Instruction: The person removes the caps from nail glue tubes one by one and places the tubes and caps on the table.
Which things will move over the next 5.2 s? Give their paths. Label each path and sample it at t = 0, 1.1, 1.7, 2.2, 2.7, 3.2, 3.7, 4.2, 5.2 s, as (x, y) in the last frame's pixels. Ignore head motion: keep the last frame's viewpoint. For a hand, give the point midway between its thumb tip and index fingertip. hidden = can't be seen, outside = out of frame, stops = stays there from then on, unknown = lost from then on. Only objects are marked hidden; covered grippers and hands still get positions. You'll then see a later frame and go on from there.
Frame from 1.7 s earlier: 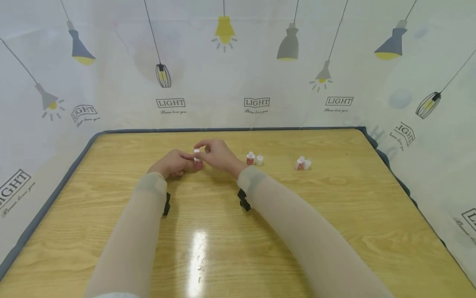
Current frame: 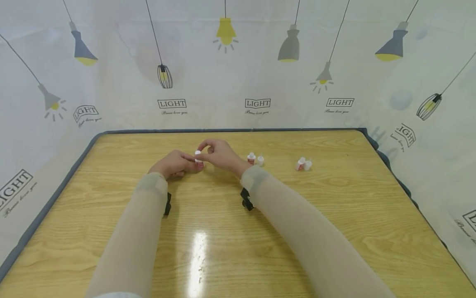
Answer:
white glue tube cap: (198, 154) (198, 154) (199, 154) (201, 150) (204, 150) (209, 155) (208, 159) (208, 162) (207, 164)
right hand: (199, 154) (199, 153) (199, 155) (202, 151) (206, 152) (210, 156) (212, 161) (212, 164) (212, 166)

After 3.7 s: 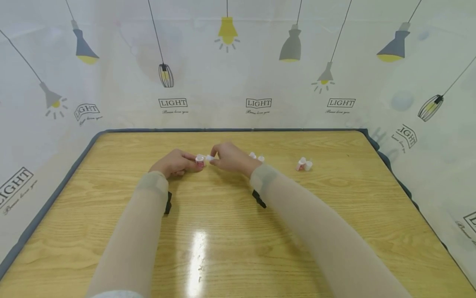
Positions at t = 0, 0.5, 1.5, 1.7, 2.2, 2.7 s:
right hand: (213, 160) (213, 164) (213, 165) (214, 165) (235, 174) (285, 151)

